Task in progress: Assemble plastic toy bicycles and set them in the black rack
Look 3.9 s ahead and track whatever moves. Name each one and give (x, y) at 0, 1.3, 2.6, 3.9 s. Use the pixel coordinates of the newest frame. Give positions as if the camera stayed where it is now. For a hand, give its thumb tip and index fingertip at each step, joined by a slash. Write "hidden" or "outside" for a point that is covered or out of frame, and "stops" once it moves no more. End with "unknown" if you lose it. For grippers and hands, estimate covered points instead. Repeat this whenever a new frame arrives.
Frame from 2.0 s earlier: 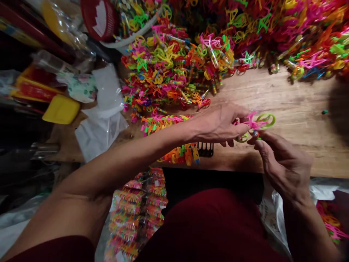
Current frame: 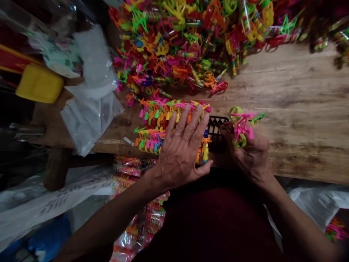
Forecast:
pink toy bicycle with lime-green wheels: (242, 125) (206, 113) (205, 110) (205, 110)
orange toy bicycle with pink and yellow parts: hidden hidden (251, 133) (216, 155)
left hand: (210, 157)/(211, 115) (209, 157)/(215, 123) (209, 158)/(217, 119) (209, 161)/(220, 127)
right hand: (226, 133)/(225, 137) (210, 122)/(208, 127) (242, 139)/(244, 133) (214, 156)/(206, 145)

